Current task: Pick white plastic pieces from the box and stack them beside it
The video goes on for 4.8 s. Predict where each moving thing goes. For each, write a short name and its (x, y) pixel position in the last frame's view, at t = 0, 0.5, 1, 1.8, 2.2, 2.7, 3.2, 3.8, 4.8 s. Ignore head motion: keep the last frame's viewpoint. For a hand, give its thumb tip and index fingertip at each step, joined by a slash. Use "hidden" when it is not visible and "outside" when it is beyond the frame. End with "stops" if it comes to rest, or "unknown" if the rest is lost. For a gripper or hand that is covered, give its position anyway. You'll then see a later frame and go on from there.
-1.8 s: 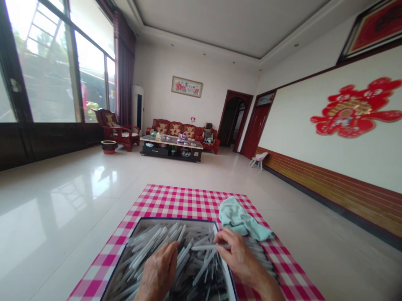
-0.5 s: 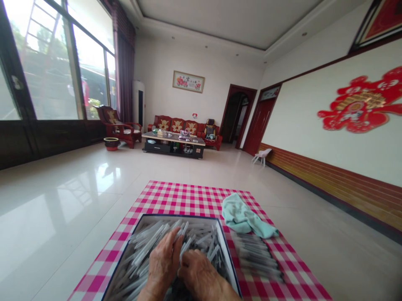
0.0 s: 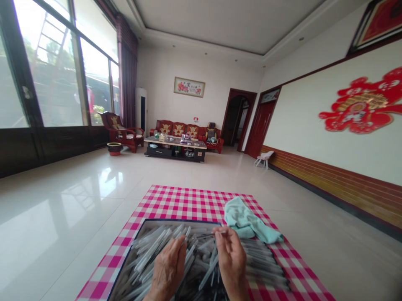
translucent white pen barrel: (185, 242) (186, 243) (191, 249) (191, 245) (189, 242) (188, 243) (189, 242) (191, 248) (191, 249)
thin pen refill: (206, 237) (205, 237) (207, 237) (196, 244) hidden hidden hidden hidden hidden
short translucent pen cap: hidden hidden hidden hidden hidden hidden (204, 240) (199, 244) (197, 246)
left hand: (184, 245)/(187, 239) (187, 248)/(190, 240) (192, 254)/(197, 245) (189, 249)/(192, 243) (187, 247)/(189, 240) (187, 248)/(189, 240) (188, 248)/(190, 241) (190, 252)/(195, 244) (191, 252)/(195, 252)
right hand: (218, 234)/(218, 232) (221, 232)/(220, 231) (218, 226)/(222, 221) (203, 243)/(198, 235) (215, 250)/(209, 251) (209, 256)/(204, 261) (205, 239)/(202, 240) (202, 242)/(201, 237) (199, 244)/(199, 241)

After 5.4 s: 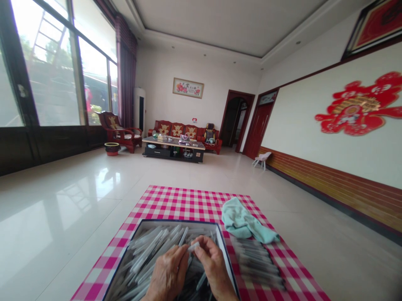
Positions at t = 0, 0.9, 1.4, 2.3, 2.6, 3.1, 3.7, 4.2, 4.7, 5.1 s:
short translucent pen cap: (194, 246) (194, 247) (204, 242) hidden hidden hidden hidden hidden hidden hidden
left hand: (188, 253)/(190, 258) (187, 254)/(192, 253) (185, 252)/(190, 250) (183, 250)/(187, 244) stops
right hand: (195, 246)/(195, 242) (196, 244)/(196, 242) (205, 240)/(205, 238) (210, 264)/(202, 262) (227, 298)/(211, 277) (210, 257)/(209, 252) (216, 291)/(213, 282) (213, 278)/(212, 280) (220, 287)/(216, 294) (213, 289)/(212, 289)

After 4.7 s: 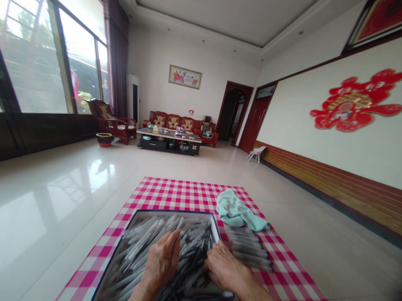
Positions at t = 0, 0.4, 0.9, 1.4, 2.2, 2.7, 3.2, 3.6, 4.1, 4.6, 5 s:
small plastic pen tip: hidden hidden hidden (202, 252) (187, 234) (187, 236) (189, 238) stops
left hand: (180, 239)/(183, 233) (179, 239)/(183, 232) (180, 239)/(183, 233) (180, 239)/(183, 233) (181, 240)/(186, 241) (182, 241)/(186, 241) (184, 244)/(187, 248) (183, 244)/(188, 244) (184, 245)/(187, 248) stops
right hand: (213, 271)/(209, 276) (207, 272)/(206, 272) (209, 271)/(204, 269) (202, 256)/(200, 259) (190, 232)/(189, 232) (189, 234)/(188, 234) (191, 231)/(191, 244) (193, 233)/(190, 240) (195, 231)/(192, 244) (191, 234)/(190, 244) (195, 233)/(192, 245)

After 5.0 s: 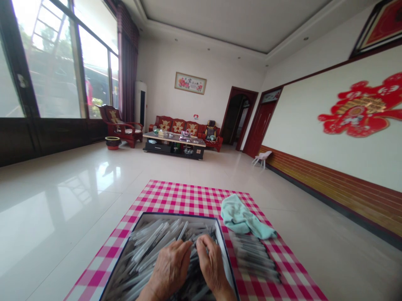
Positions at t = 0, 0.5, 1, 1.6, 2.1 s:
translucent white pen barrel: (193, 244) (193, 244) (193, 244) (196, 240) (219, 234)
left hand: (189, 249)/(191, 254) (189, 249)/(191, 256) (189, 250)/(191, 257) (187, 243)/(190, 240) (178, 237)/(181, 230)
right hand: (200, 237)/(197, 250) (199, 237)/(197, 251) (199, 236)/(197, 252) (208, 232)/(206, 242) (215, 232)/(212, 228)

